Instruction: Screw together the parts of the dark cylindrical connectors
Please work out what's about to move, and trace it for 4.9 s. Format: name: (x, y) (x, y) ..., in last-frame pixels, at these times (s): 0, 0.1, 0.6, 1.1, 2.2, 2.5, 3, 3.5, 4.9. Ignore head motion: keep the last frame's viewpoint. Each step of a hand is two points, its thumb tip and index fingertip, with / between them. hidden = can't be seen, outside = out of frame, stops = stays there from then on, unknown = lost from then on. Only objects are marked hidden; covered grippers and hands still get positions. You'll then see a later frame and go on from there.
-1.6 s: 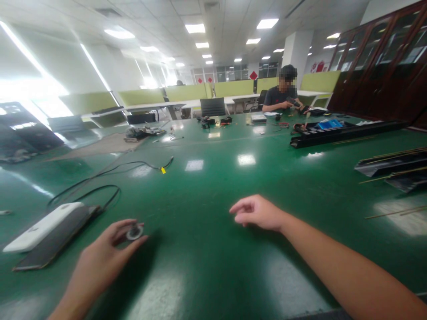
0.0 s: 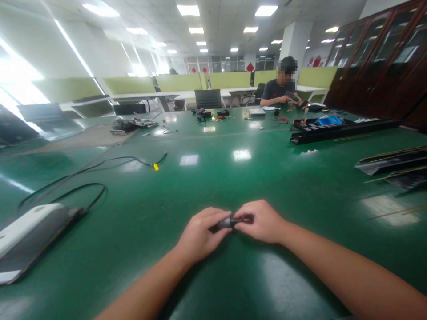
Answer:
dark cylindrical connector with metal collar: (228, 222) (228, 222) (227, 223) (227, 222) (224, 220) (223, 220) (222, 219) (220, 218) (197, 204)
small dark connector nut: hidden hidden hidden hidden hidden hidden (238, 216) (239, 214) (243, 200)
left hand: (229, 228)/(234, 217) (229, 228)/(234, 218) (228, 228)/(233, 217) (228, 228)/(233, 216) (224, 226)/(228, 213) (224, 225)/(228, 212) (223, 224)/(226, 211) (221, 223)/(226, 210) (205, 210)/(200, 198)
right hand: (236, 226)/(232, 224) (236, 226)/(233, 224) (236, 229)/(235, 224) (236, 226)/(236, 224) (239, 223)/(238, 221) (239, 222)/(239, 220) (240, 221)/(239, 219) (241, 220)/(240, 218) (242, 204)/(243, 202)

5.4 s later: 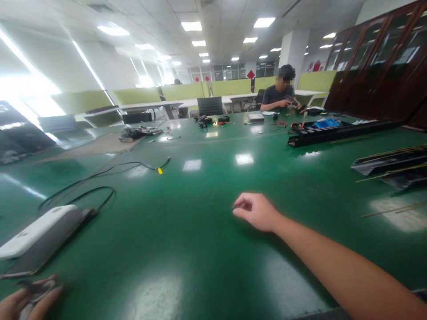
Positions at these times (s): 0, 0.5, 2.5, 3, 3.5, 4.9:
dark cylindrical connector with metal collar: (140, 237) (14, 313) hidden hidden hidden hidden
dark cylindrical connector with metal collar: hidden hidden (33, 306) hidden hidden (223, 221)
right hand: (235, 212)/(235, 209) (230, 230)/(226, 224) (235, 255)/(224, 240) (235, 257)/(224, 241) (235, 254)/(224, 239) (234, 229)/(228, 219)

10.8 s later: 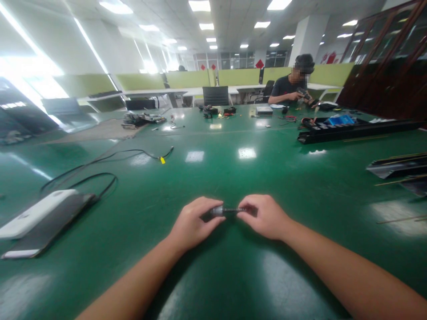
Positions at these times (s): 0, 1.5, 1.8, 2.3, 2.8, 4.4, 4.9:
dark cylindrical connector with metal collar: (220, 211) (174, 213) hidden hidden hidden hidden hidden
small dark connector nut: (239, 211) (241, 209) (238, 212) (241, 211) (236, 221) hidden hidden
left hand: (222, 217)/(224, 206) (182, 222)/(177, 208) unknown
right hand: (240, 215)/(239, 214) (239, 214)/(239, 212) (237, 218)/(236, 215) (237, 217)/(237, 215) (236, 232)/(231, 229) (233, 244)/(225, 232) (233, 245)/(225, 233)

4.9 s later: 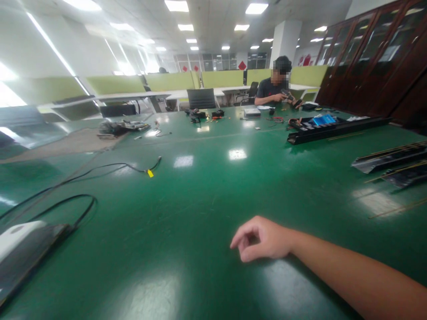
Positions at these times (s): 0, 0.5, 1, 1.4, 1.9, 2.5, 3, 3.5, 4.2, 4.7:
right hand: (242, 266)/(230, 251) (242, 267)/(230, 252) (239, 252)/(232, 240) (245, 224)/(239, 200) (246, 230)/(237, 214) (242, 228)/(236, 222) (242, 226)/(236, 222) stops

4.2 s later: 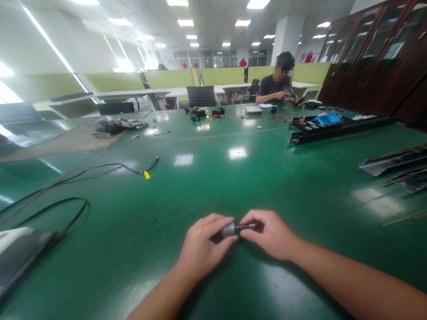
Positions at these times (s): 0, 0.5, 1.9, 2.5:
right hand: (242, 233)/(240, 230) (243, 232)/(241, 229) (245, 227)/(245, 226) (246, 225)/(246, 224)

